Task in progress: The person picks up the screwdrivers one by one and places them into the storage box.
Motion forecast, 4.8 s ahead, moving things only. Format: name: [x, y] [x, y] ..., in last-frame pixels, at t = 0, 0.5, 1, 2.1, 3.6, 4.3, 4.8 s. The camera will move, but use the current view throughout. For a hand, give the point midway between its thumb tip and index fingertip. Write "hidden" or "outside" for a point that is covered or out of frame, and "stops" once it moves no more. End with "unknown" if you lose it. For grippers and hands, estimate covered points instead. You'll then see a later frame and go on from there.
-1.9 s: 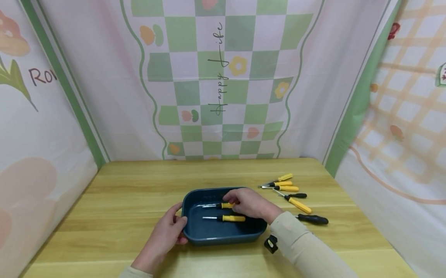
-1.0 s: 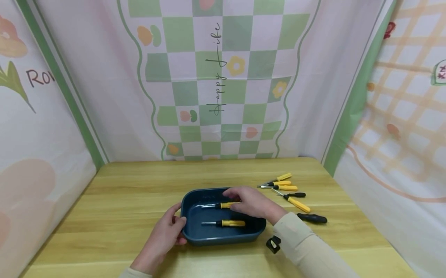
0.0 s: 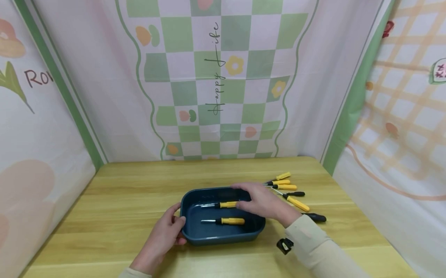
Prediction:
large black-handled screwdriver: [311, 218] [311, 218] [311, 218] [311, 218] [303, 214] stops
right hand: [242, 195] [251, 191] [267, 187] [297, 195] [308, 213] [312, 217] [311, 219]

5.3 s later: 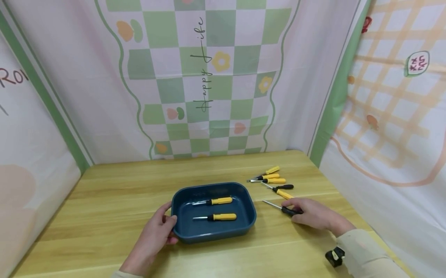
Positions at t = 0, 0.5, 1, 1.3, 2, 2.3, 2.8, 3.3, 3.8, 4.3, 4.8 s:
large black-handled screwdriver: [287, 210] [284, 206] [280, 201] [276, 198] [262, 194] [255, 192] [242, 190] [236, 190] [233, 193] [227, 197] [224, 200]
right hand: [295, 212] [292, 208] [289, 201] [285, 198] [272, 194] [263, 192] [251, 191] [245, 191] [242, 193] [237, 197] [234, 199]

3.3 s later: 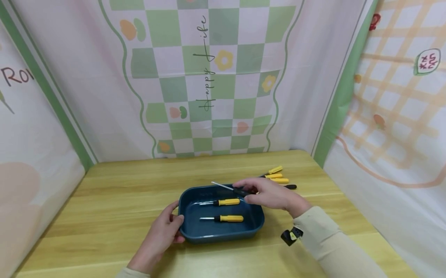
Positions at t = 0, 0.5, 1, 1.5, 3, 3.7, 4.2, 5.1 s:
large black-handled screwdriver: [238, 191] [236, 193] [230, 197] [226, 200] [223, 208] stops
right hand: [248, 192] [245, 194] [240, 197] [236, 199] [233, 206] [234, 206] [235, 203] [239, 195]

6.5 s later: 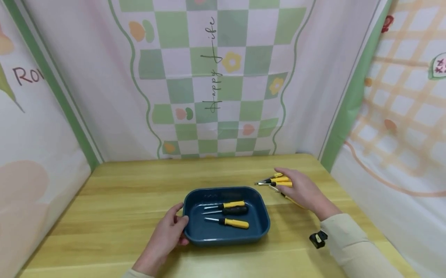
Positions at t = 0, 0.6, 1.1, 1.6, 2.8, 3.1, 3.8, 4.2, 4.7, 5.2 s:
yellow-handled screwdriver with black collar: [287, 197] [287, 197] [287, 197] [290, 198] [290, 199] [289, 199] [283, 195] [280, 192] [274, 189] [267, 189]
right hand: [285, 177] [295, 183] [296, 188] [297, 195] [300, 200] [299, 199] [294, 195] [290, 193] [283, 189] [276, 190]

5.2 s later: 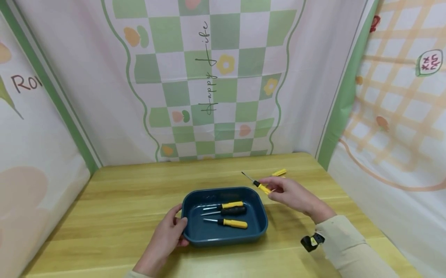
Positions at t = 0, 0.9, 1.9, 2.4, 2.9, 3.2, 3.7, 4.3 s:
yellow-handled screwdriver with black collar: [262, 187] [246, 191] [236, 197] [232, 201] [230, 204] [229, 206] [228, 208] [228, 211]
right hand: [272, 189] [258, 191] [248, 197] [245, 201] [242, 203] [241, 204] [241, 206] [241, 209]

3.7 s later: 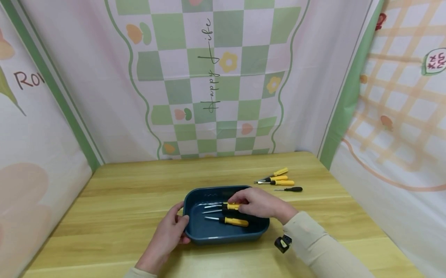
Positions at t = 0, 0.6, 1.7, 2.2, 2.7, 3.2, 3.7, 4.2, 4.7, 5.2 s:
yellow-handled screwdriver with black collar: [230, 206] [230, 210] [229, 212] [229, 212] [228, 212] [229, 221] stops
right hand: [242, 205] [243, 208] [242, 209] [241, 208] [241, 209] [241, 209] [241, 207] [242, 202] [245, 196] [255, 188]

